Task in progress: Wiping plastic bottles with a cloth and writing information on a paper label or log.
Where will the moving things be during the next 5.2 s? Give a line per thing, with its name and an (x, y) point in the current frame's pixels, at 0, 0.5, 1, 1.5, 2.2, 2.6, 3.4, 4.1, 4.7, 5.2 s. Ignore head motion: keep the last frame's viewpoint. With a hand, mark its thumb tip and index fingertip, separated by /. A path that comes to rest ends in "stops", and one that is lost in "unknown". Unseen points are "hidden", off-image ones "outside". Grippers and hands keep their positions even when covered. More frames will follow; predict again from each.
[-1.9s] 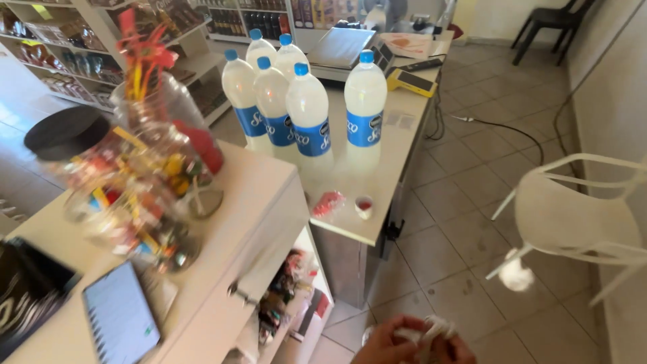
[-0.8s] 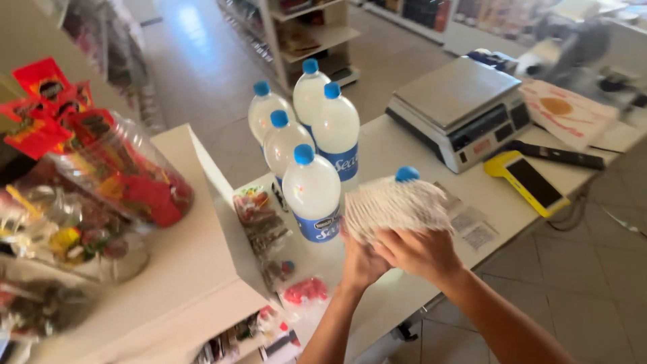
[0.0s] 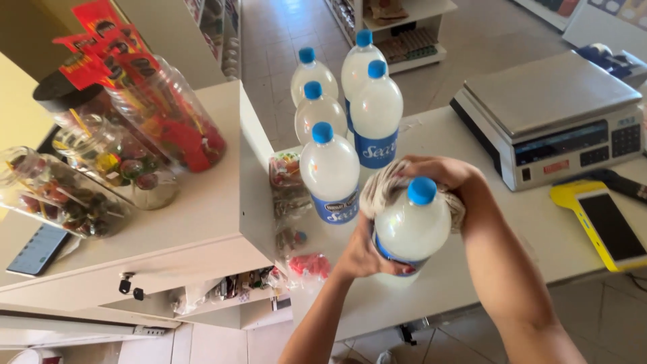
beige knitted cloth: (389, 184) (390, 182) (424, 184) (445, 229) (460, 203) (415, 299) (437, 277) (418, 257) (411, 297) (432, 237)
plastic soda bottle with blue label: (409, 227) (412, 219) (404, 228) (406, 222) (415, 223) (417, 220) (421, 220) (431, 211) (408, 217) (401, 213)
left hand: (407, 271)/(374, 178) (414, 267)/(361, 181) (407, 265)/(368, 184) (405, 266)/(369, 187) (414, 270)/(372, 191) (414, 264)/(375, 190) (423, 234)/(403, 157) (442, 186)/(449, 173) (421, 194)/(426, 183) (418, 185)/(424, 172)
right hand: (399, 171)/(386, 173) (426, 174)/(414, 172) (407, 206)/(407, 192) (414, 244)/(428, 228) (462, 220)/(452, 185) (433, 258)/(417, 257) (401, 318)/(414, 290) (403, 227)/(401, 219) (390, 307)/(390, 294) (398, 284)/(389, 272)

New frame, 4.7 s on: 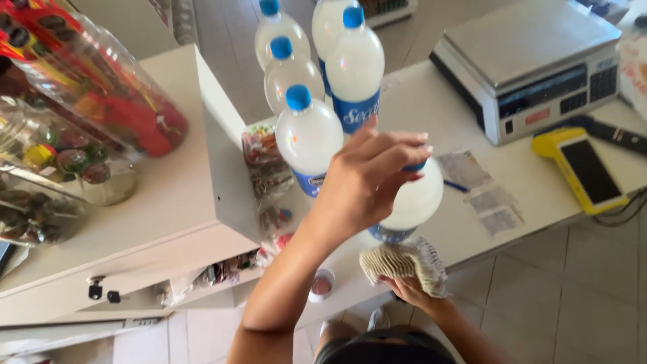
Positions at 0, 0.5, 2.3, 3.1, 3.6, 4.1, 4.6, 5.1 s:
beige knitted cloth: (404, 265) (420, 205) (387, 221) (510, 278) (425, 227) (432, 204) (373, 265) (480, 242)
plastic soda bottle with blue label: (407, 197) (398, 194) (337, 275) (380, 225) (398, 148) (389, 132) (381, 134) (381, 134)
blue pen: (456, 186) (456, 186) (456, 186) (456, 186) (456, 186) (456, 186) (481, 190) (436, 200)
left hand: (419, 170)/(426, 158) (416, 160)/(423, 146) (266, 309)/(265, 312) (383, 187)/(385, 193) (414, 86)/(414, 88) (401, 57)/(396, 66) (476, 203)/(468, 181) (424, 211)/(430, 208)
right hand: (384, 278)/(384, 266) (390, 255)/(381, 244) (409, 237)/(403, 229) (546, 254)/(532, 274) (406, 204)/(407, 196) (405, 211)/(401, 196) (404, 294)/(391, 285) (491, 248)/(471, 245)

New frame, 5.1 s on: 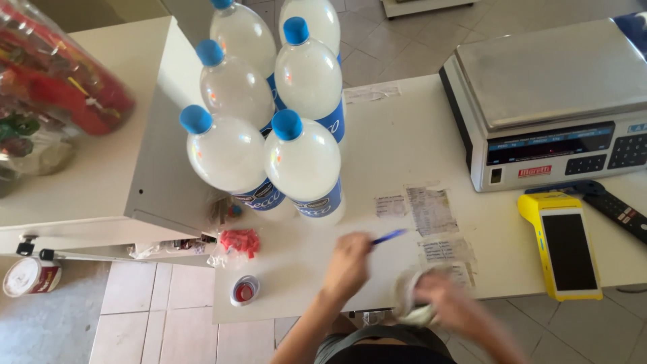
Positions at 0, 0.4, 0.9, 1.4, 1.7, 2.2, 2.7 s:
beige knitted cloth: (417, 295) (408, 171) (382, 128) (416, 88) (425, 103) (465, 220) (483, 259)
blue pen: (384, 239) (305, 267) (314, 265) (314, 284) (313, 274) (311, 266) (304, 268)
left hand: (363, 248)/(371, 247) (294, 282)/(300, 276) (295, 281)/(303, 274) (295, 298)/(300, 291) (296, 287)/(301, 281) (294, 279)/(300, 274) (290, 278)/(295, 274)
right hand: (427, 305)/(407, 296) (404, 203)/(386, 193) (381, 127)/(398, 115) (415, 89)/(415, 78) (417, 104)/(419, 91) (450, 217)/(455, 195) (505, 270)/(496, 251)

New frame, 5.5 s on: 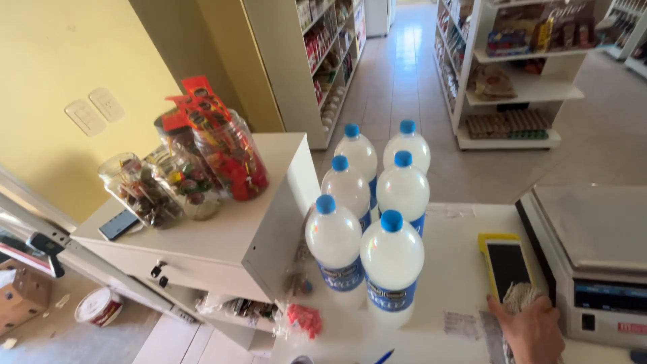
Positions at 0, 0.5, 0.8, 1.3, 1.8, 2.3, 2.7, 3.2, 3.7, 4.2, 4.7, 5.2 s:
beige knitted cloth: (521, 299) hidden hidden hidden hidden hidden outside stops
blue pen: hidden hidden (372, 362) outside outside outside outside outside outside outside outside outside
roll of white labels: outside outside outside outside outside outside outside (462, 337) (468, 333) (478, 338) (482, 336) (480, 331)

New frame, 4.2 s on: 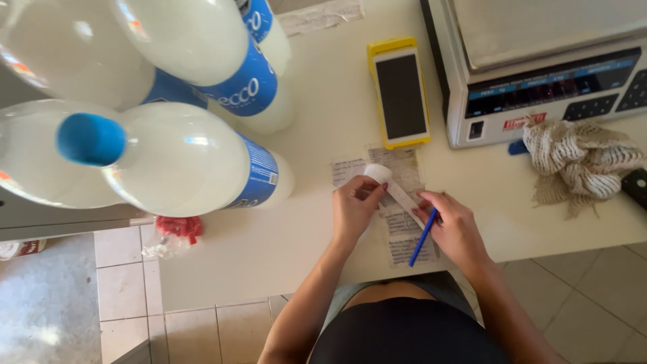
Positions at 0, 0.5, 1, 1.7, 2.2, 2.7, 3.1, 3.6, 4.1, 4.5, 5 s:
blue pen: (424, 237) (433, 237) (428, 222) (438, 201) stops
right hand: (414, 208)/(417, 195) (419, 204)/(418, 188) (394, 203)/(396, 198) (399, 188)/(405, 194) (396, 187)/(407, 196) (398, 186)/(406, 194) stops

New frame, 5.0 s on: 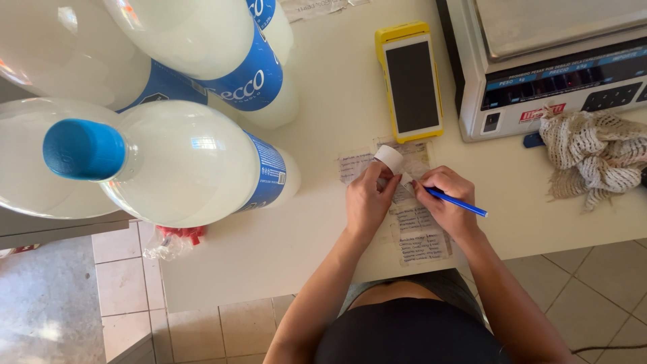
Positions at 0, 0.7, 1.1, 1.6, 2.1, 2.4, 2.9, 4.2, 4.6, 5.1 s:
blue pen: (452, 201) (479, 196) (445, 176) (439, 175) stops
roll of white labels: (389, 159) (390, 159) (386, 161) (384, 161) (386, 162) (381, 158) hidden hidden (370, 176) (390, 164)
small white price sticker: hidden hidden hidden hidden hidden (405, 203) (249, 241) (192, 210) hidden hidden
left hand: (398, 176)/(387, 177) (400, 178)/(389, 178) (394, 177)/(378, 170) (389, 177)/(377, 165) (391, 175)/(378, 166) (388, 180)/(379, 173) (359, 195)/(353, 210) (342, 180)/(337, 178) (378, 198)/(369, 198) (394, 189)/(387, 187)
right hand: (413, 180)/(422, 190) (439, 174)/(442, 182) (434, 188)/(440, 182) (403, 190)/(400, 180) (408, 188)/(404, 192) (409, 198)/(407, 204) (236, 254)/(245, 241) (218, 212)/(244, 185) (368, 231)/(397, 201) (411, 229)/(413, 224)

